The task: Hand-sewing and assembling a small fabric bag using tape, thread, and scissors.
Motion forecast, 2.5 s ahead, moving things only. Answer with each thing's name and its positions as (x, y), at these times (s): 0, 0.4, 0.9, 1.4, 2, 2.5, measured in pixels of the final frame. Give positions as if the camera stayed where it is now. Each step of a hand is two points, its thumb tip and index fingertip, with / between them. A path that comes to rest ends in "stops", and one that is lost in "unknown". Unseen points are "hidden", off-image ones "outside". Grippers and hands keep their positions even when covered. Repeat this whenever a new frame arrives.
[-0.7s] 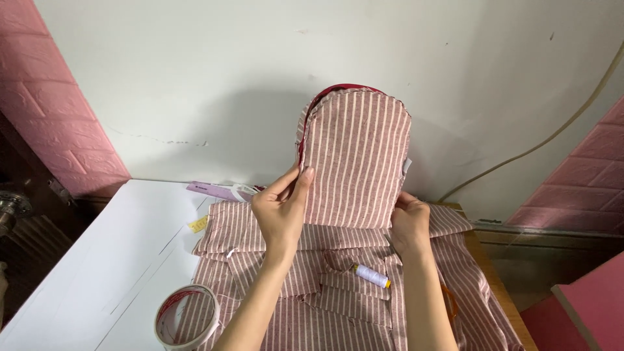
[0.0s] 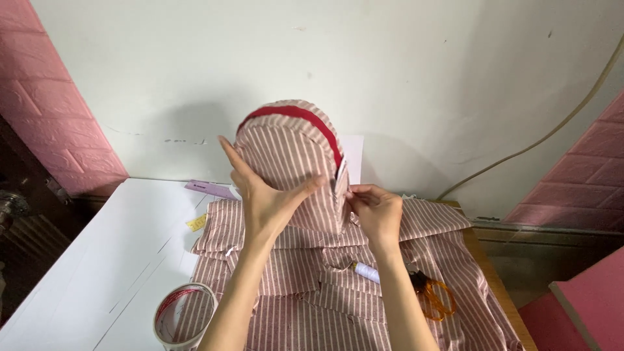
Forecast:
striped fabric pouch with red zipper: (293, 166) (266, 157) (247, 157) (264, 143) (280, 181) (302, 196)
left hand: (321, 177)/(222, 142) (299, 167)/(177, 148) (159, 152)/(206, 126) (182, 142)/(210, 135) (270, 190)/(246, 142) (293, 210)/(295, 206)
right hand: (346, 194)/(350, 186) (327, 193)/(330, 185) (334, 190)/(321, 187) (329, 193)/(315, 196) (345, 198)/(327, 194) (354, 200)/(335, 203)

